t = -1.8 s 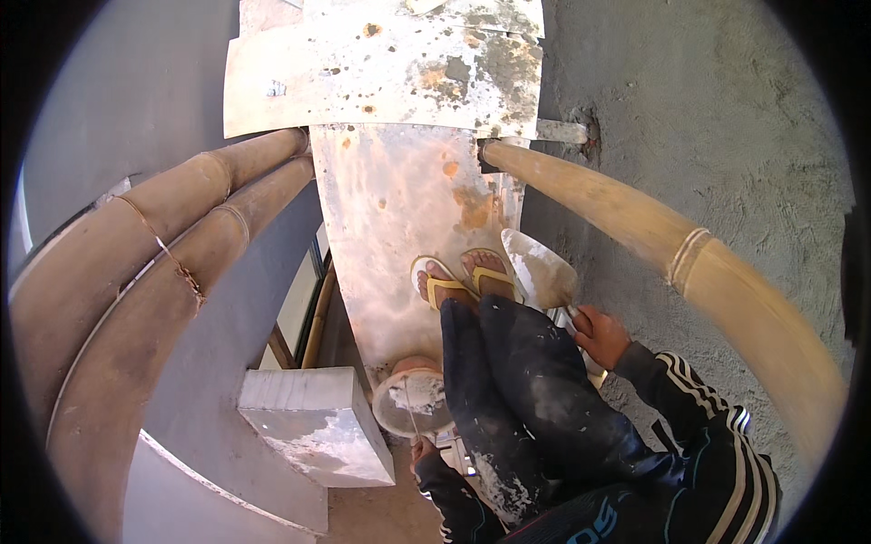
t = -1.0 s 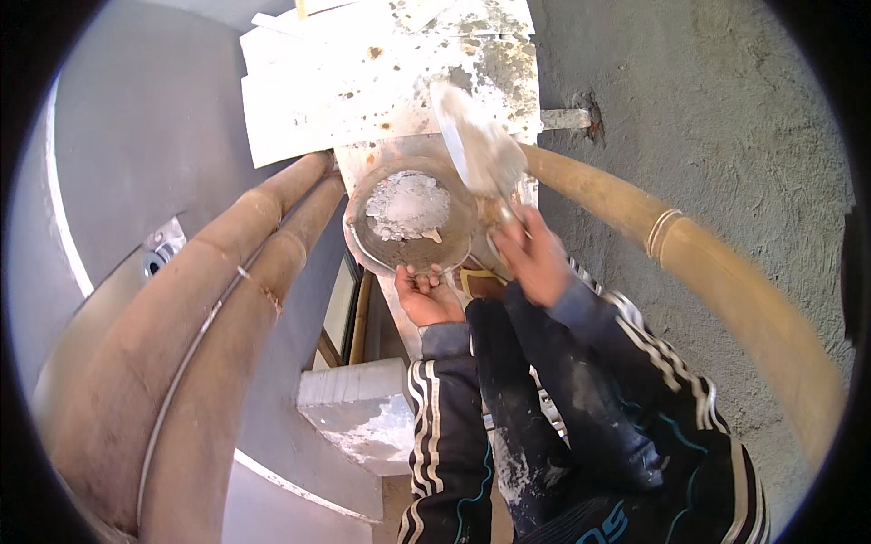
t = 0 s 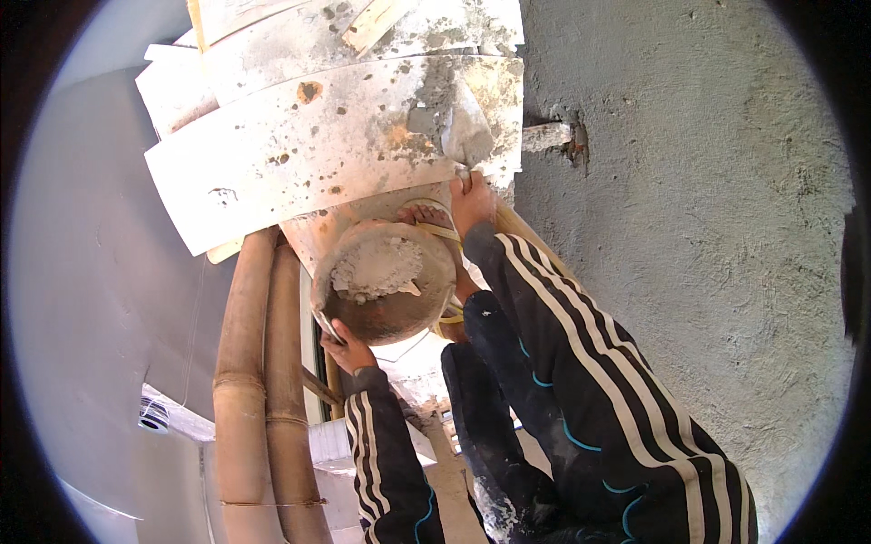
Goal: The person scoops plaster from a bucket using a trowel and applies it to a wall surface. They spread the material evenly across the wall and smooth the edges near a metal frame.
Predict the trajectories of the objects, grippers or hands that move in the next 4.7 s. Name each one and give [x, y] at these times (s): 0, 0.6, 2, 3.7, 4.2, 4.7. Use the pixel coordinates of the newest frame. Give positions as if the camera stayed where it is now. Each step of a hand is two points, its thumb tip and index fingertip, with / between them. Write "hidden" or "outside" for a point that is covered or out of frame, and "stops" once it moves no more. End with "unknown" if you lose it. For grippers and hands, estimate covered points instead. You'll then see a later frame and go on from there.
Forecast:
metal trowel: [467, 129] [455, 120] [395, 77] outside outside outside
narrow white plywood board: [357, 35] [357, 35] [357, 35] [358, 34] [367, 33] [371, 18]
small wood scrap: [377, 23] [377, 23] [296, 87] [267, 133] stops
left hand: [335, 319]/[330, 329] [348, 337]/[354, 341] [337, 317]/[317, 314] [226, 69]/[213, 70] [221, 65]/[205, 83] [227, 64]/[204, 76]
right hand: [462, 180]/[472, 185] [479, 161]/[487, 155] [466, 80]/[469, 64] [516, 21]/[523, 29] [519, 24]/[534, 24] [522, 5]/[534, 10]

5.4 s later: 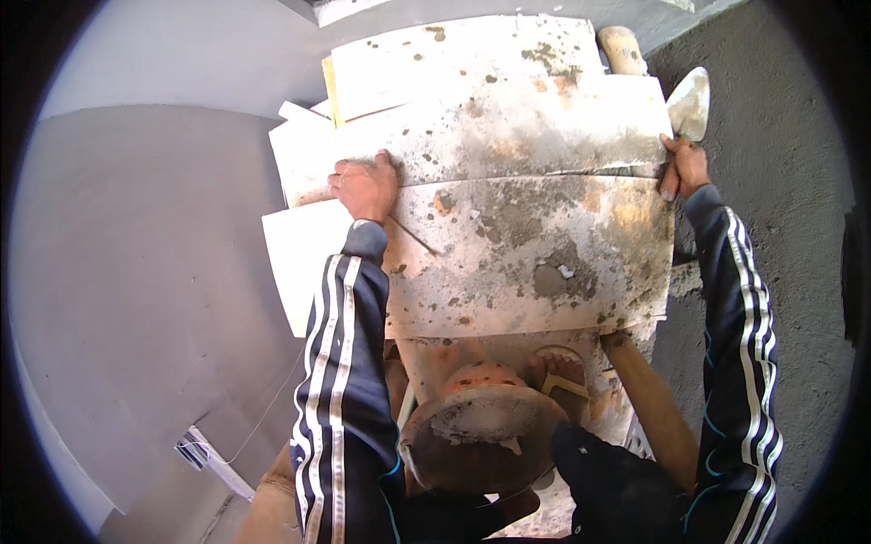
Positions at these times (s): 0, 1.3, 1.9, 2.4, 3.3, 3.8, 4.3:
metal trowel: [689, 106] [683, 77] [671, 62] [697, 30] [739, 74] [757, 98] [698, 96]
narrow white plywood board: [510, 132] [503, 115] [475, 82] [493, 195] [606, 379] [570, 247] [494, 126]
left hand: [391, 155]/[347, 168] [366, 151]/[340, 152] [322, 129]/[307, 116] [285, 328]/[290, 312] [437, 490]/[439, 471] [397, 374]/[378, 340] [315, 151]/[301, 149]
right hand: [669, 140]/[674, 144] [658, 115]/[667, 121] [647, 93]/[653, 103] [709, 91]/[701, 89] unknown

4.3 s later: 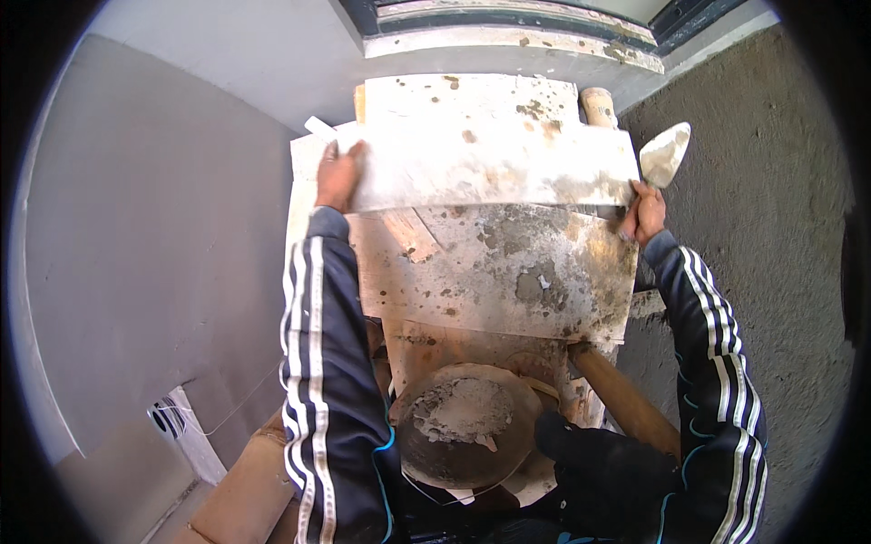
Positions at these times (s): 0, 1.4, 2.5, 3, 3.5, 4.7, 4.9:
metal trowel: [663, 156] [656, 191] [613, 247] [631, 271] [578, 241] [660, 230] [662, 233]
wide plaster-stained plywood board: [470, 269] [453, 260] [467, 265] [459, 267] stops
narrow white plywood board: [493, 166] [475, 159] stops
left hand: [357, 146]/[339, 143] [287, 223]/[268, 247] [291, 244]/[285, 270] [293, 244]/[284, 270] [289, 254]/[262, 282] [293, 299]/[318, 316] [295, 302]/[317, 319]
right hand: [637, 182]/[636, 183] [635, 227]/[644, 229] [591, 296]/[604, 294] [613, 311]/[624, 311] [591, 304]/[599, 299] [645, 259]/[641, 256] [644, 267]/[640, 263]

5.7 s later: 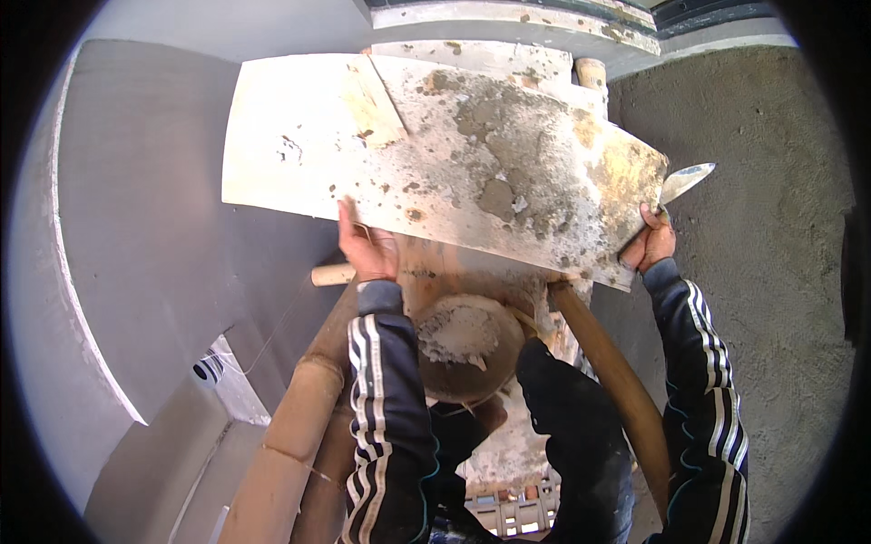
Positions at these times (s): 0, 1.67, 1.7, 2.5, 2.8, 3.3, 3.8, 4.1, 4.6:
metal trowel: [683, 184] [591, 126] [587, 125] [574, 110] [582, 112] [598, 115] [626, 108] stops
wide plaster-stained plywood board: [446, 156] [458, 152] [457, 151] [477, 150] [484, 151] [532, 198] [546, 206] [541, 201] [544, 183]
left hand: [344, 202]/[355, 181] [381, 159]/[389, 172] [381, 158]/[389, 172] [379, 130]/[385, 170] [380, 119]/[382, 161] [366, 86]/[369, 135] [373, 77]/[377, 110] [361, 97]/[380, 120] [364, 105]/[391, 130]
right hand: [645, 207]/[643, 198] [609, 155]/[606, 159] [606, 154]/[602, 158] [583, 169]/[586, 165] [580, 175]/[585, 169] [580, 166]/[586, 160] [594, 163]/[601, 157] stops

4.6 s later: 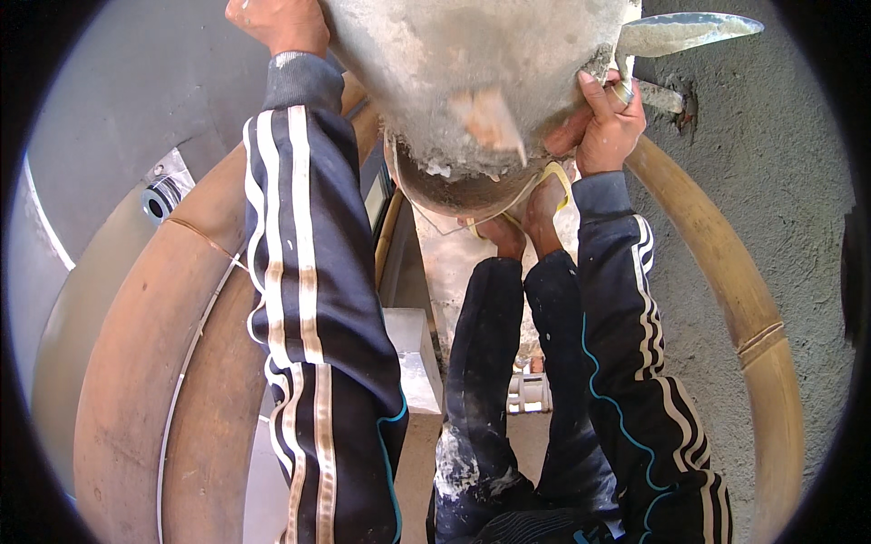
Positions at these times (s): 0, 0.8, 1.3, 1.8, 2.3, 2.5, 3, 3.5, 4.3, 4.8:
metal trowel: [676, 35] [718, 62] [695, 52] hidden [500, 127] outside outside outside [564, 51] hidden
wide plaster-stained plywood board: [483, 61] [483, 30] outside hidden hidden outside outside outside outside hidden
right hand: [584, 78]/[604, 78] [592, 105]/[610, 90] [586, 120]/[602, 107] [721, 243]/[742, 209] [622, 248]/[643, 186] [653, 230]/[706, 166] [634, 209]/[668, 159] [706, 224]/[742, 185] [627, 206]/[658, 171] [719, 164]/[751, 130]

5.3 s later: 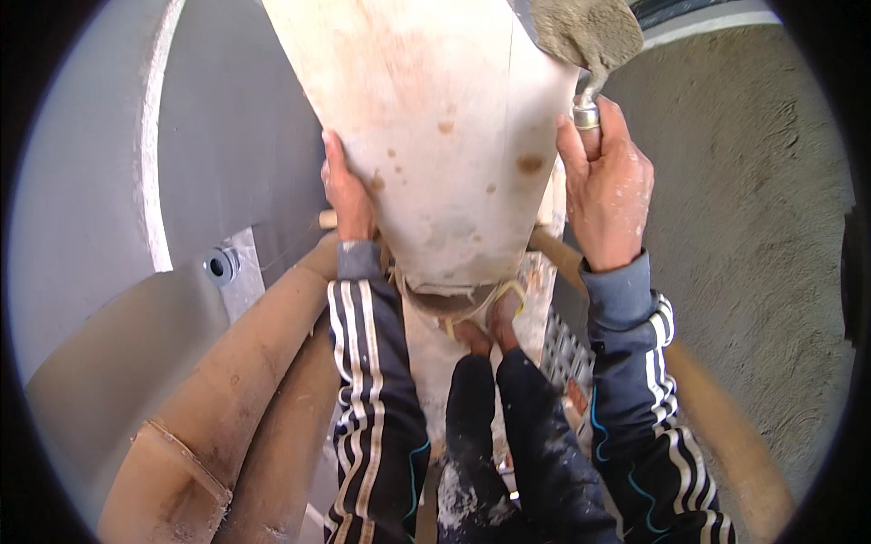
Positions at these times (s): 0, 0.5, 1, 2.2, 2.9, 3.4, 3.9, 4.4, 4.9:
metal trowel: [582, 30] [483, 272] [487, 301] [522, 235] [544, 152] [513, 180] [574, 158] [555, 130] [477, 125]
wide plaster-stained plywood board: [435, 116] [475, 161] [459, 120] [428, 140] [365, 122] [350, 161] [344, 161] [350, 168] [342, 174]
left hand: [335, 135]/[359, 126] [350, 125]/[373, 119] [374, 105]/[380, 124] [334, 149]/[335, 147] [262, 163]/[233, 172] [249, 177]/[220, 192] [240, 191]/[217, 204] [243, 185]/[230, 197] [241, 192]/[225, 204]
right hand: [561, 143]/[582, 145] [513, 317]/[520, 302] [524, 349]/[531, 335] [523, 266]/[531, 260] [546, 191]/[556, 191] [536, 211]/[544, 208] [585, 193]/[590, 199] [564, 161]/[571, 162] [514, 145]/[519, 146]

